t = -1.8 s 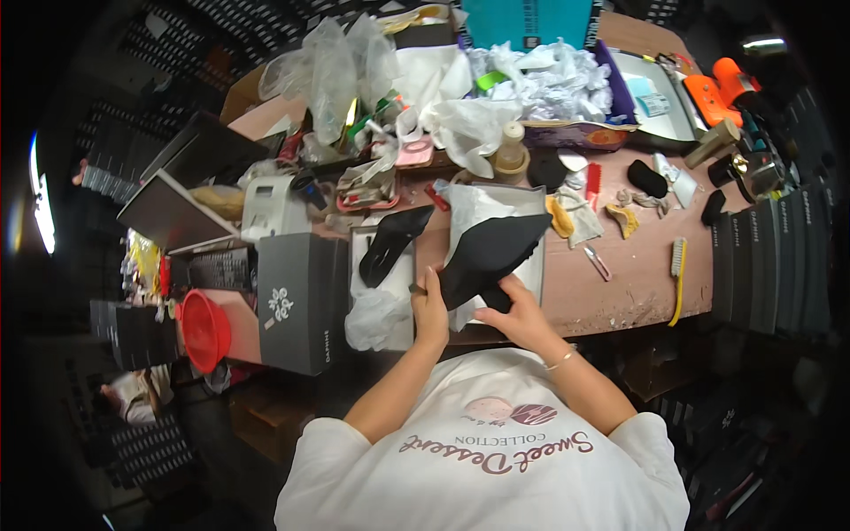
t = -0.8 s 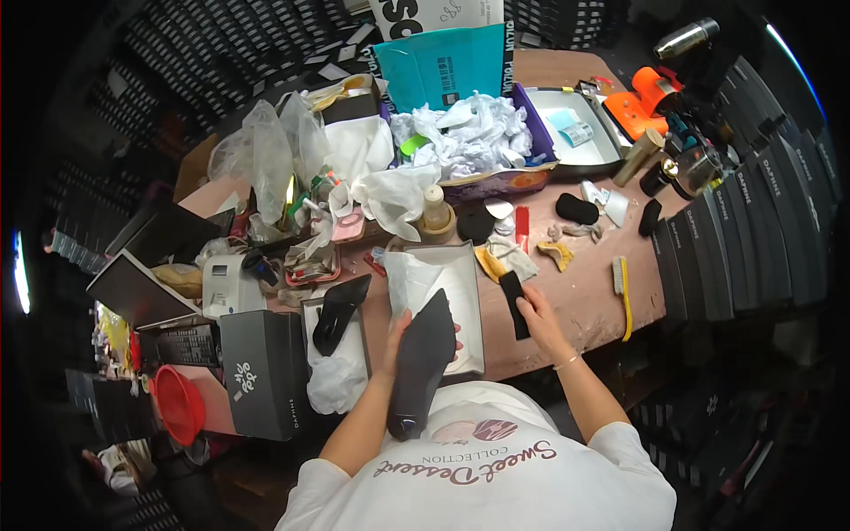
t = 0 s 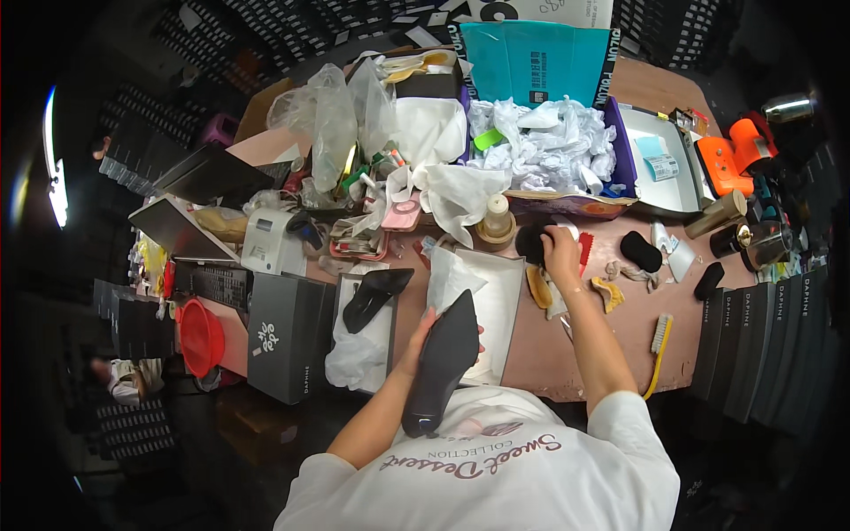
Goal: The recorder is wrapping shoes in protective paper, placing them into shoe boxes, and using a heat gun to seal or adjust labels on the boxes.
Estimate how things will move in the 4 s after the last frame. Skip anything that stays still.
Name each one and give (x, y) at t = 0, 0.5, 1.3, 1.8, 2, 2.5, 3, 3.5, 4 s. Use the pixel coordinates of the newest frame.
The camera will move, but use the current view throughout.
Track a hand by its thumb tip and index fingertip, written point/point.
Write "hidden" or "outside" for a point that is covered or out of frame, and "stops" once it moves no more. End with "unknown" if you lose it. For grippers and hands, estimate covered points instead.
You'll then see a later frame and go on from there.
black high-heeled shoe: (445, 358) (430, 369) (425, 345) (407, 351) (406, 356) (440, 345) (469, 315) stops
black high-heeled shoe: (373, 297) (373, 297) (373, 297) (373, 297) (373, 297) (373, 297) (360, 288) (435, 373) (439, 361)
black wiping pad: (537, 243) hidden hidden hidden hidden (488, 299) (500, 334) (441, 305) (547, 243)
left hand: (426, 306)/(472, 311) (426, 317)/(457, 313) (401, 306)/(442, 308) (392, 308)/(428, 301) (395, 309)/(431, 302) (435, 301)/(449, 286) (355, 282)/(357, 266) (446, 356)/(466, 366) (431, 326)/(471, 322)
right hand: (540, 241)/(540, 232) (441, 350)/(447, 347) (419, 347)/(426, 346) (407, 420)/(396, 411) (414, 397)/(400, 386) (493, 308)/(491, 297) (505, 334)/(500, 318) (450, 296)/(444, 291) (551, 256)/(559, 241)

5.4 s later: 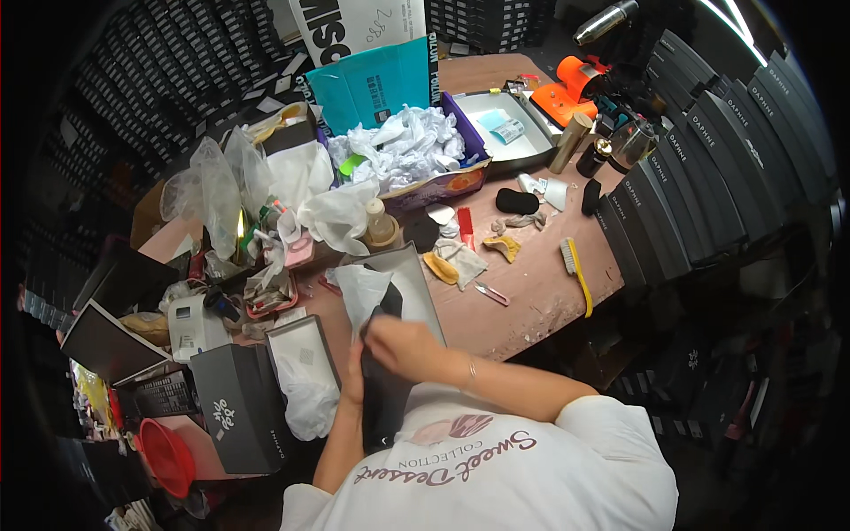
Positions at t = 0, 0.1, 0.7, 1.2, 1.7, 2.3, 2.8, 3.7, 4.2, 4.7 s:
black high-heeled shoe: (384, 388) (389, 375) (379, 386) (359, 373) (366, 375) (380, 378) (360, 375) (307, 337) (314, 344) (383, 318)
black wiping pad: hidden hidden (354, 318) (362, 368) (370, 411) (360, 314) (373, 337) (349, 371) (416, 381) (483, 282)
left hand: (355, 335)/(376, 319) (355, 334)/(379, 319) (347, 339)/(373, 321) (330, 332)/(366, 328) (338, 336)/(368, 332) (347, 326)/(382, 319) (321, 345)/(371, 335) (270, 324)/(311, 307) (272, 336)/(316, 303) (376, 318)/(347, 298)
right hand: (372, 352)/(379, 344) (370, 340)/(378, 333) (365, 338)/(370, 333) (374, 413)/(371, 407) (379, 403)/(365, 395) (377, 332)/(370, 323) (393, 345)/(382, 331) (374, 390)/(349, 379) (417, 377)/(396, 374) (401, 347)/(402, 297)

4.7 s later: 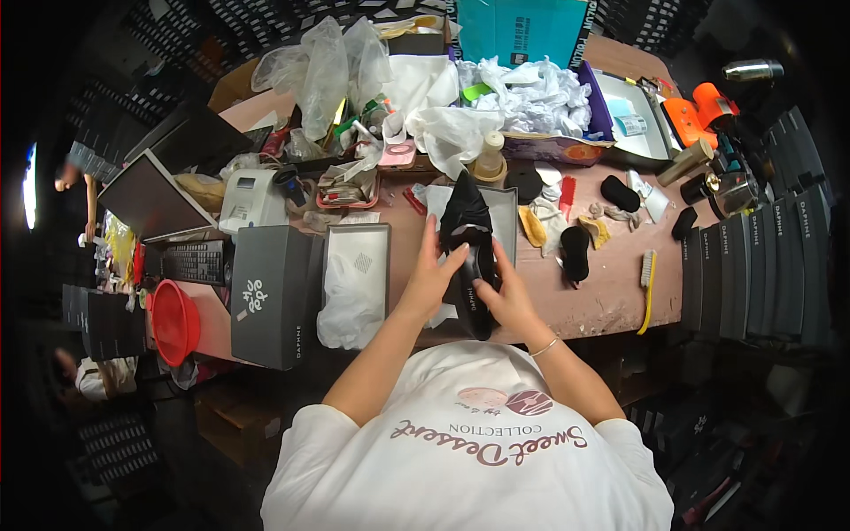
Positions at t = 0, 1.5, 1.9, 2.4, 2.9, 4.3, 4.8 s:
black high-heeled shoe: (469, 252) (446, 308) (418, 318) (442, 301) (480, 318) hidden hidden
white shoe bag: (348, 311) (345, 305) (379, 288) (401, 290) (431, 258) (412, 289) (417, 270)
left hand: (462, 249)/(435, 218) (354, 323)/(347, 307) (359, 303)/(357, 297) (387, 270)/(385, 254) (442, 322)/(452, 296) (326, 294)/(312, 281) (454, 357)/(458, 343)
right hand: (473, 288)/(492, 238) (484, 346)/(461, 319) (437, 322)/(421, 314) (483, 288)/(453, 307) (470, 289)/(450, 281) (456, 322)/(434, 300) (404, 307)/(398, 288)

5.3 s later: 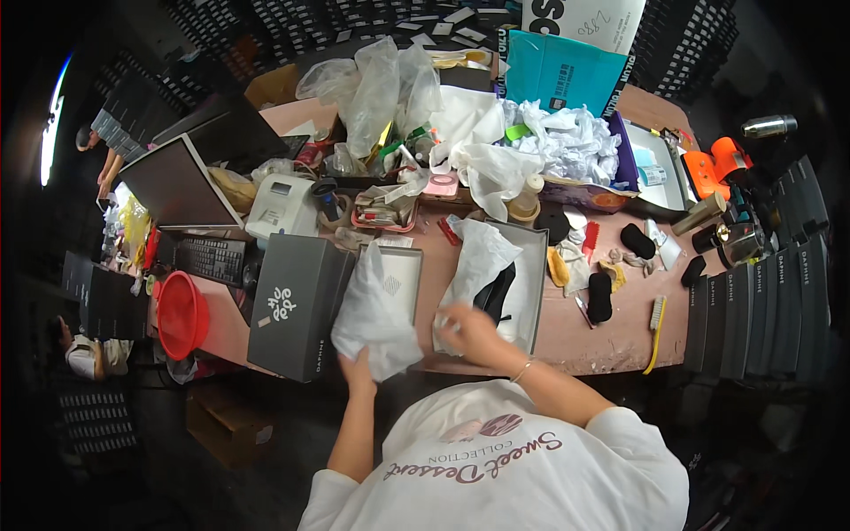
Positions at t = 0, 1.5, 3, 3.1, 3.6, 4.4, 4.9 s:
black high-heeled shoe: (494, 295) (503, 276) hidden hidden hidden hidden hidden
white shoe bag: (375, 316) (365, 313) (365, 313) (365, 313) (365, 313) (391, 314) (420, 308)
white shoe bag: (478, 263) (440, 276) (611, 331) (610, 347) (650, 327) (623, 310) (623, 310)
left hand: (368, 345)/(350, 333) (421, 299)/(424, 288) (561, 412)/(594, 406) (560, 418)/(593, 413) (542, 381)/(559, 349) (346, 364)/(374, 371) (388, 327)/(409, 317)
right hand: (444, 338)/(444, 314) (489, 332)/(502, 312) (587, 352)/(584, 334) (591, 352)/(587, 336) (613, 330)/(617, 318) (394, 310)/(387, 276) (448, 369)/(435, 367)

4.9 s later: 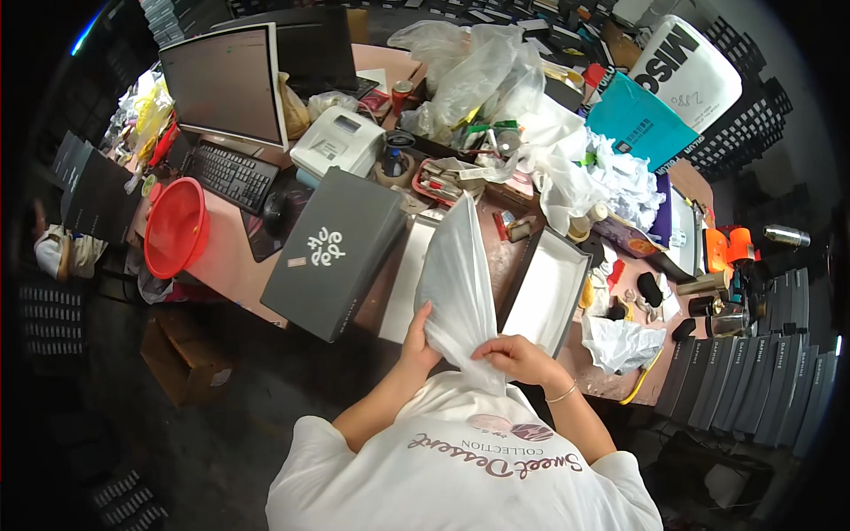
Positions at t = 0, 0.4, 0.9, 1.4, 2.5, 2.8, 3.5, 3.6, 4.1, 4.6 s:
white shoe bag: (458, 292) (517, 275) (603, 373) (619, 366) (613, 324) (611, 320) (616, 308) (602, 303) (611, 310) (651, 325)
white box lining paper: (546, 295) (546, 295) (546, 295) (541, 297) (571, 292) (557, 288) (561, 279) (557, 270) (615, 273) (658, 293)
white forefoot pads: (526, 336) (526, 336) (526, 336) (526, 336) (526, 336) (526, 336) (526, 336) (526, 336) (526, 336) (513, 313)
left hand: (431, 304)/(446, 298) (506, 333)/(475, 287) (534, 354)/(542, 343) (509, 311)/(507, 312) (514, 348)/(526, 335) (514, 346)/(521, 327) (538, 313)/(534, 302) (534, 307)/(531, 301) (474, 298)/(477, 291) (502, 331)/(505, 325)
right hand: (491, 359)/(476, 355) (542, 324)/(513, 317) (589, 392)/(577, 378) (593, 393)/(580, 376) (588, 344)/(581, 337) (583, 347)/(581, 339) (577, 335)/(564, 329) (568, 335)/(559, 327) (568, 336)/(557, 328) (598, 347)/(588, 337)

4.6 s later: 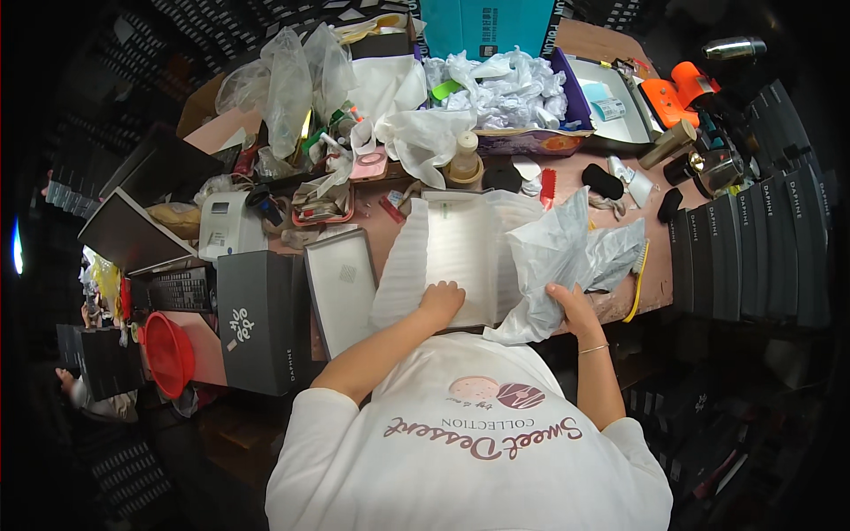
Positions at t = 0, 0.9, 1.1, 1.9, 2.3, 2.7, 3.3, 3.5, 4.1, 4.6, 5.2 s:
white shoe bag: (546, 268) (428, 272) (436, 281) (558, 287) (558, 287) (558, 287) hidden hidden hidden hidden hidden
white shoe bag: (614, 255) (614, 255) (614, 255) (605, 262) (624, 264) (596, 268) (445, 255) (471, 238) (457, 270) (457, 270) hidden
gray shoe box base: (460, 260) (460, 260) (460, 260) (460, 260) (460, 260) (460, 260) (460, 260) (460, 260) (460, 260) (463, 280) (459, 292)
gray shoe box lid: (343, 292) (343, 292) (343, 292) (343, 292) (343, 292) (343, 292) (343, 292) (343, 292) (343, 292) (360, 290) (458, 279)
white box lining paper: (452, 259) (452, 259) (452, 259) (452, 259) (452, 259) (452, 259) (452, 259) (452, 259) (515, 247) (446, 303) hidden
white forefoot pads: (430, 291) (376, 264) (407, 233) (447, 239) (537, 169) (580, 165) stops
left hand: (452, 305)/(454, 297) (374, 274)/(372, 264) (406, 244)/(408, 233) (449, 245)/(446, 240) (526, 180)/(509, 169) (557, 260)/(567, 246) (400, 248)/(383, 209) (452, 245)/(436, 231) (420, 278)/(398, 256) (377, 347)/(376, 331) (429, 313)/(413, 286)
right hand: (549, 286)/(543, 274) (447, 299)/(456, 283) (443, 301)/(448, 284) (582, 290)/(588, 276) (636, 267)/(633, 255) (531, 320)/(509, 311) (477, 325)/(487, 278) (464, 298)/(486, 263) (497, 306)/(519, 259) (454, 353)/(459, 329) (492, 313)/(494, 306)

